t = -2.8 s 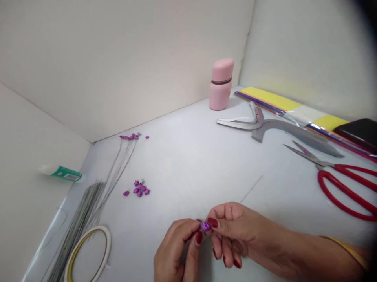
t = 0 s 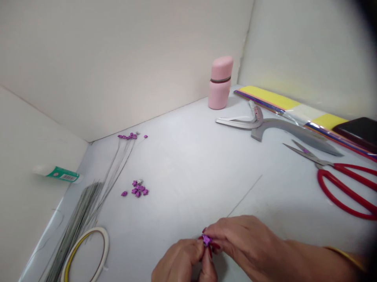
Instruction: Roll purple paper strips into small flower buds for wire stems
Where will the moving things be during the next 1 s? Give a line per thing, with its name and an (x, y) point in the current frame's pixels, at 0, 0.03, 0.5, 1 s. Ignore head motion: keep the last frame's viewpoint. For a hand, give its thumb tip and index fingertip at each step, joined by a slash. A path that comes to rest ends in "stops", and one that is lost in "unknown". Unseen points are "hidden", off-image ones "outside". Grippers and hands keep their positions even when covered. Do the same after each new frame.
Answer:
right hand: (224, 239)/(209, 246) (225, 240)/(209, 247) (214, 235)/(204, 237) (204, 231)/(209, 242)

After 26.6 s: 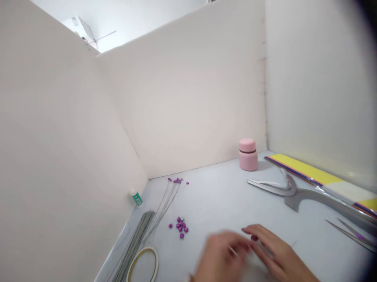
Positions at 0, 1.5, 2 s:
bunch of wire stems with purple buds: (169, 197) (172, 189) (168, 170)
left hand: (219, 230)/(218, 219) (170, 201)/(166, 198) (165, 182)/(162, 180)
right hand: (251, 243)/(242, 235) (248, 235)/(244, 243) (248, 234)/(245, 241)

